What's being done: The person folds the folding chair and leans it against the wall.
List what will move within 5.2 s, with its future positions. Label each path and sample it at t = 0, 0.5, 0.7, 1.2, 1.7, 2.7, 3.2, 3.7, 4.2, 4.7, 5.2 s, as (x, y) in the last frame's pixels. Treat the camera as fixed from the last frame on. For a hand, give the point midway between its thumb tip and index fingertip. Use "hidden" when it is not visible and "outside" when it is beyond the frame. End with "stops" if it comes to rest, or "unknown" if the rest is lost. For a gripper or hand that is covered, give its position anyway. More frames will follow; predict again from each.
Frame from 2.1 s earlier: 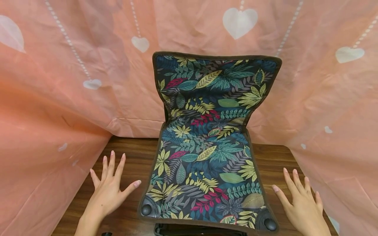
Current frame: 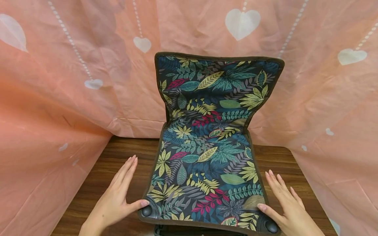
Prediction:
left hand: (147, 180) (152, 184) (153, 186) (156, 188) (154, 189) (152, 189) (150, 189) (150, 187) (150, 185) (152, 183) (154, 180)
right hand: (265, 187) (265, 194) (264, 196) (261, 199) (260, 199) (262, 199) (265, 196) (267, 193) (267, 191) (269, 186) (269, 182)

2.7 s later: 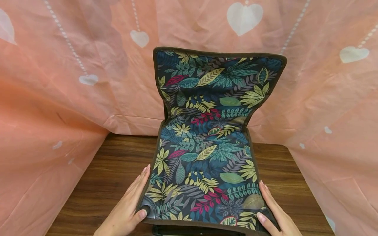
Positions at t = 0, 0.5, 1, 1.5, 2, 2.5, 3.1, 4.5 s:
left hand: (150, 188) (148, 189) (148, 186) (148, 185) (150, 183) (152, 180) (153, 178) (153, 166)
right hand: (261, 198) (264, 195) (266, 192) (266, 191) (269, 186) (269, 182) (267, 180) (259, 172)

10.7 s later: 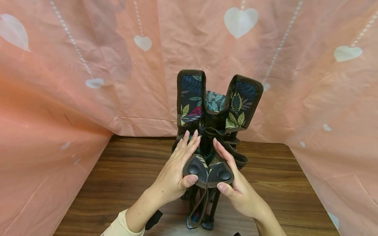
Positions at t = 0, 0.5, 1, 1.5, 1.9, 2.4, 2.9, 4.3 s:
left hand: (200, 157) (202, 157) (197, 163) (198, 168) (196, 167) (184, 158) (181, 158) (190, 164)
right hand: (221, 161) (221, 160) (228, 169) (228, 173) (228, 174) (230, 174) (236, 172) (235, 170)

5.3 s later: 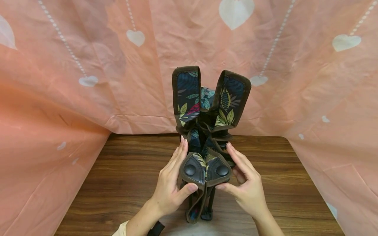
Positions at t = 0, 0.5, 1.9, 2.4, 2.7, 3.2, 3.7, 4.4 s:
right hand: (225, 167) (222, 167) (232, 169) (236, 169) (236, 171) (238, 174) (239, 178) (229, 188)

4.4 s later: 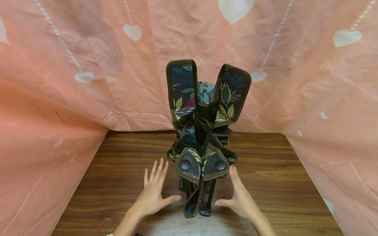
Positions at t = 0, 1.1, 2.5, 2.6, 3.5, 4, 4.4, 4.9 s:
left hand: (177, 179) (189, 198) stops
right hand: (226, 184) (213, 197) (207, 197) stops

